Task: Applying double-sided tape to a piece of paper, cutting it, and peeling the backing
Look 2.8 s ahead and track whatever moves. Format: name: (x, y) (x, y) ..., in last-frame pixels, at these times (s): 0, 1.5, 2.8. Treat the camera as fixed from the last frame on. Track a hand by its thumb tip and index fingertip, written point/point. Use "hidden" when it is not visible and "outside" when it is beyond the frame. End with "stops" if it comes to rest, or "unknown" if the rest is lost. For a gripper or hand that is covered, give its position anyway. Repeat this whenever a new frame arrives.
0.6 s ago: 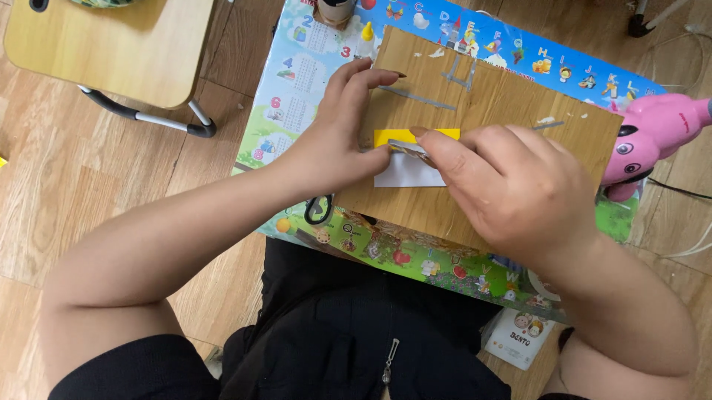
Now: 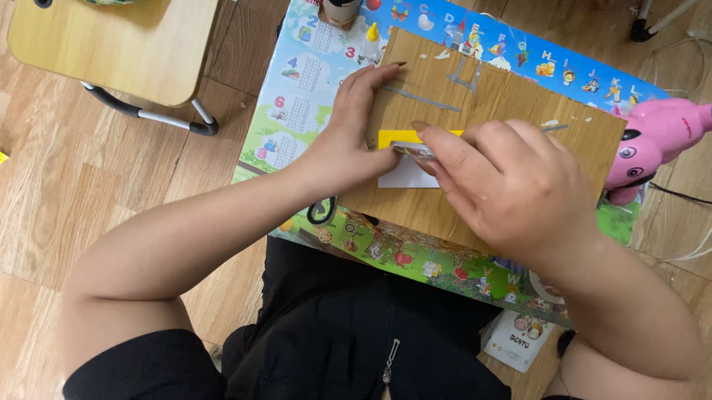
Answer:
thin roll of double-sided tape: (417, 152) (515, 140) (514, 150)
right hand: (429, 158)/(424, 130) (538, 139)/(536, 130) (529, 147)/(527, 139)

